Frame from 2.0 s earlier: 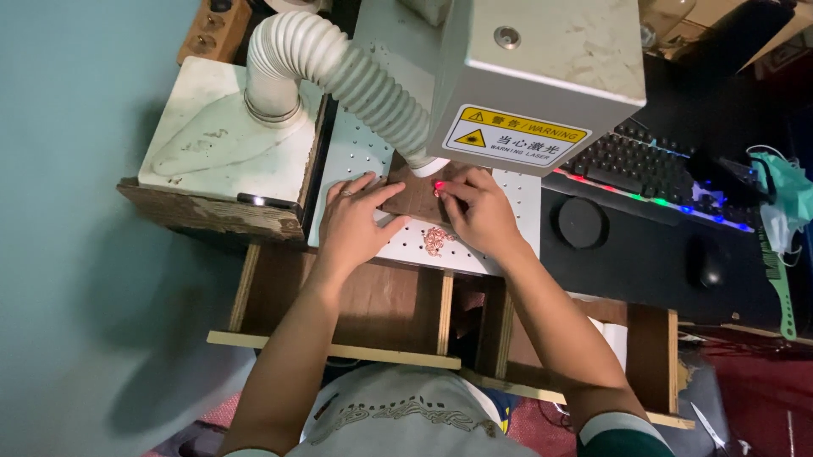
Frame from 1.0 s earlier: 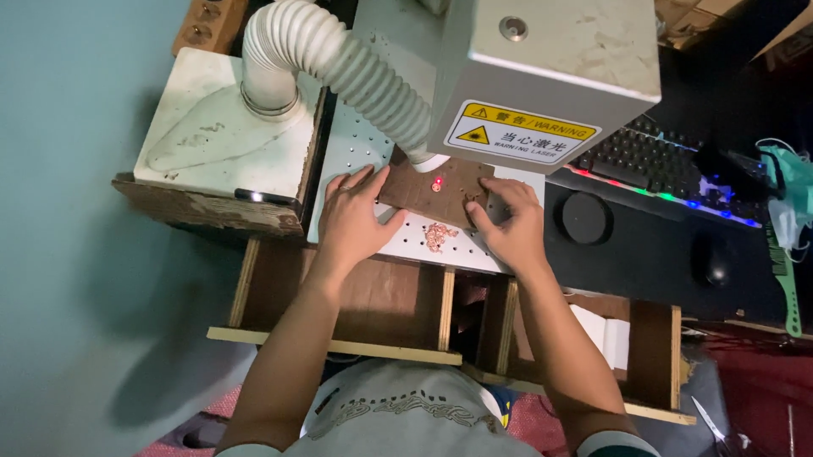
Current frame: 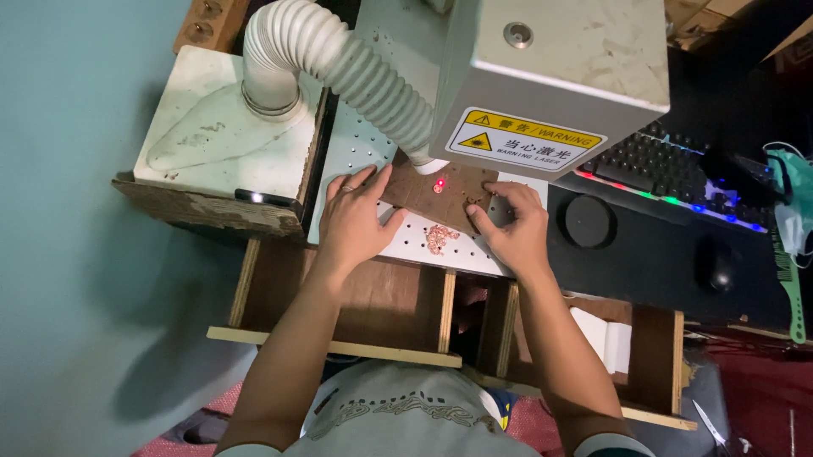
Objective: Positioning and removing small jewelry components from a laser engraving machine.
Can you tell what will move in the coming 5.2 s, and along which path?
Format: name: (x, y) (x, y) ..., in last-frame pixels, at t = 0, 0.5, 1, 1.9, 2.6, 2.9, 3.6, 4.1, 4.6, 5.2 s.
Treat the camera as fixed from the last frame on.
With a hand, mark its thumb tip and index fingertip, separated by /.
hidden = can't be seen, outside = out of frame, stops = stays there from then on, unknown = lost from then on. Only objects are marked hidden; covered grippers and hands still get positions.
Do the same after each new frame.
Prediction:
small rose-gold pendant: hidden hidden hidden hidden hidden hidden hidden (434, 202) (438, 185) (460, 260)
left hand: (404, 211)/(388, 167) (402, 212)/(384, 164) (403, 214)/(383, 165) (403, 212)/(397, 174) (404, 212)/(398, 175) (402, 211)/(397, 175) (402, 211)/(396, 175) (402, 210)/(396, 173) (403, 212)/(396, 172) (456, 270)/(444, 242)
right hand: (469, 207)/(486, 189) (479, 203)/(492, 187) (480, 203)/(492, 188) (441, 190)/(437, 188) (459, 242)/(459, 236) (468, 246)/(470, 245) (462, 243)/(465, 238) (435, 198)/(436, 193) (446, 190)/(443, 187) (470, 256)/(464, 259)

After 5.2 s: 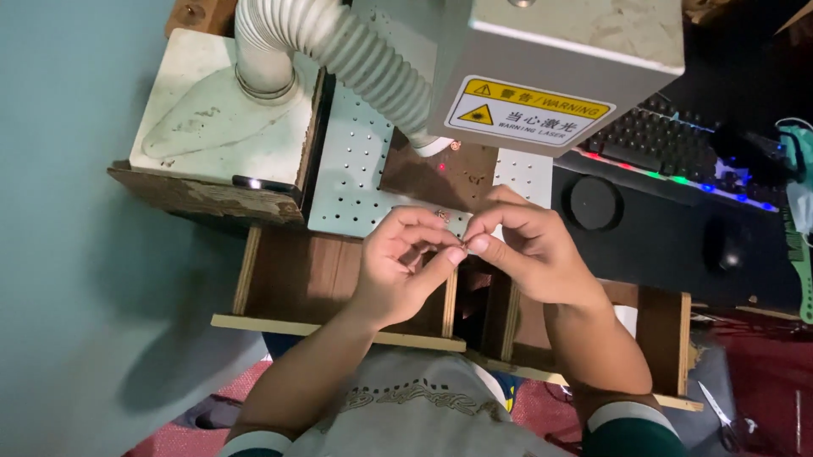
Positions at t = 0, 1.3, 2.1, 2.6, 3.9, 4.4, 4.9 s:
small rose-gold pendant: (462, 245) (439, 180) (442, 172) stops
left hand: (459, 255)/(446, 226) (396, 187)/(384, 168) (401, 188)/(387, 168) (403, 188)/(388, 167) (403, 191)/(389, 168) (404, 198)/(385, 158) (403, 195)/(385, 153)
right hand: (473, 240)/(467, 243) (449, 174)/(447, 173) (454, 165)/(446, 165) (451, 176)/(447, 175) (457, 189)/(443, 172) (453, 216)/(481, 167) (453, 216)/(479, 172)

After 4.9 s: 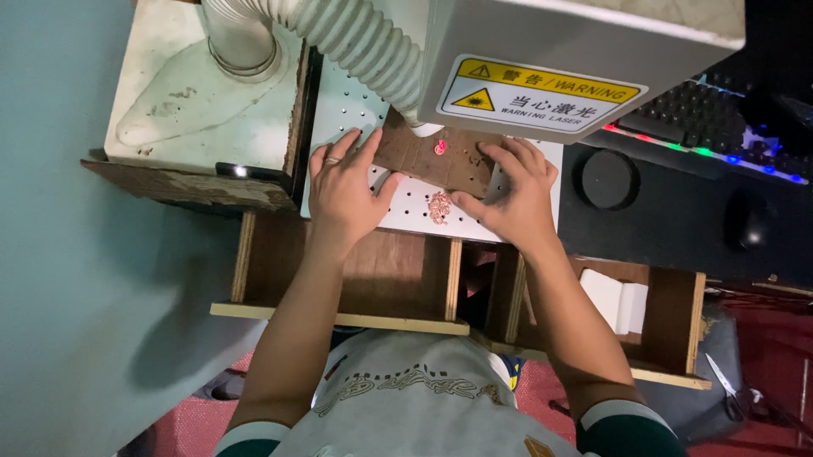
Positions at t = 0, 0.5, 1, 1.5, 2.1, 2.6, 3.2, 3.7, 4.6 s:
right hand: (454, 198)/(481, 148) (452, 203)/(484, 155) (452, 203)/(482, 155) (453, 203)/(484, 154) (451, 208)/(499, 138) (454, 207)/(506, 133) (453, 205)/(512, 135) (486, 166)/(516, 130) (438, 158)/(445, 152)

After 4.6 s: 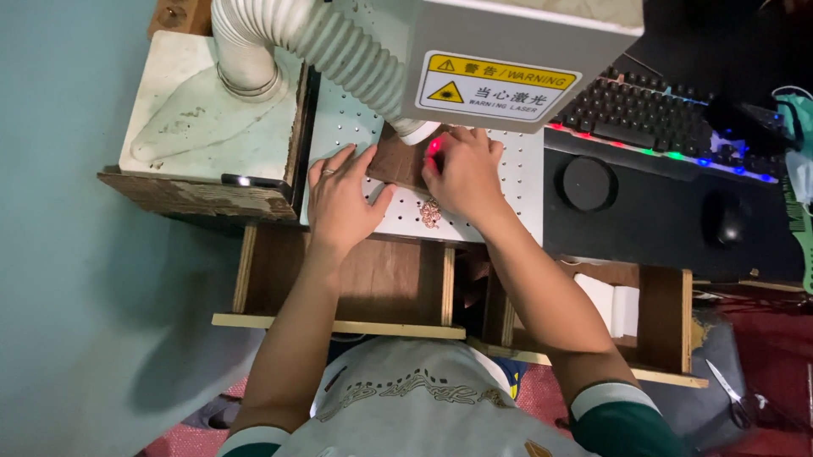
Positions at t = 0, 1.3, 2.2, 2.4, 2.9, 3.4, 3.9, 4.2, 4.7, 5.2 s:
small rose-gold pendant: hidden hidden hidden hidden hidden hidden (442, 183) (436, 173) (429, 158) (431, 156)
left hand: (392, 187)/(374, 147) (451, 243)/(455, 241) (427, 204)/(432, 200) (391, 167)/(382, 149) (399, 187)/(390, 160) stops
right hand: (428, 167)/(434, 162) (453, 245)/(457, 246) (467, 198)/(461, 199) (465, 147)/(464, 147) (464, 132)/(472, 135) (437, 227)/(436, 221) (452, 183)/(446, 177) (449, 173)/(441, 166) (434, 156)/(429, 157) (442, 141)/(443, 136)

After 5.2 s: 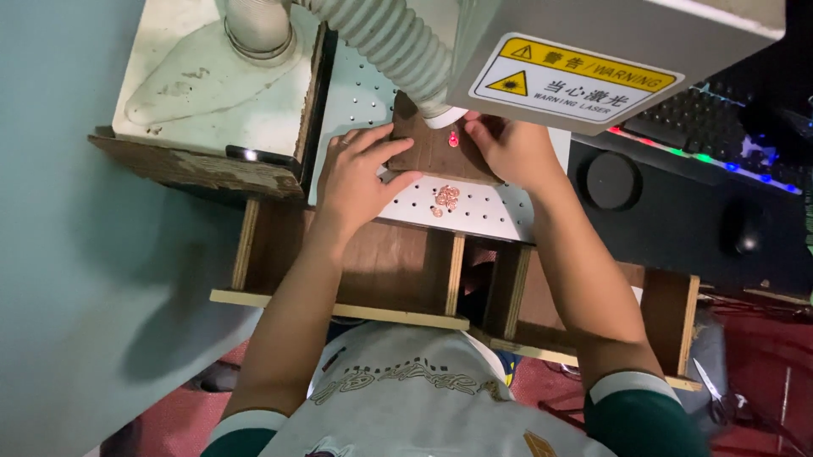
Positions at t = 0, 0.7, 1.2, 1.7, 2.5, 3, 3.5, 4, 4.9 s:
left hand: (417, 173)/(412, 144) (414, 174)/(409, 143) (416, 176)/(393, 119) (417, 183)/(390, 128) (419, 186)/(391, 131) (417, 184)/(389, 129) (420, 187)/(384, 125) (426, 184)/(383, 119) (426, 179)/(382, 119)
right hand: (468, 125)/(468, 120) (457, 131)/(458, 137) (508, 138)/(515, 129) (484, 170)/(499, 132) (484, 170)/(498, 134) (484, 170)/(499, 133) (488, 168)/(502, 133) (493, 163)/(506, 133) (465, 138)/(459, 141)

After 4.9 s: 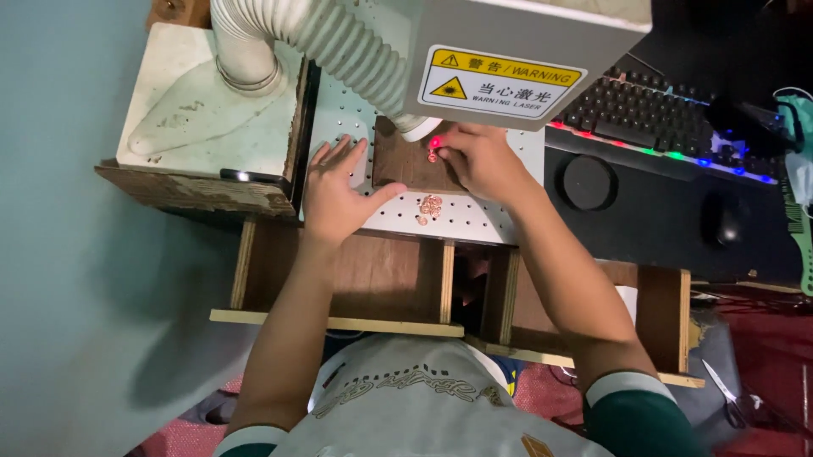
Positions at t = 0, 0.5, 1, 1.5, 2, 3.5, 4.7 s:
small rose-gold pendant: (432, 156) (436, 160) (465, 233) (473, 251) (470, 252) hidden hidden
left hand: (407, 190)/(363, 137) (418, 191)/(402, 170) (463, 241)/(435, 207) (471, 259)/(430, 221) (464, 260)/(428, 223) (393, 180)/(376, 160) (389, 178)/(375, 161)
right hand: (442, 150)/(436, 154) (441, 153)/(441, 157) (472, 232)/(495, 231) (479, 244)/(472, 245) (476, 244)/(470, 250) (427, 226)/(422, 223) (446, 171)/(443, 169)

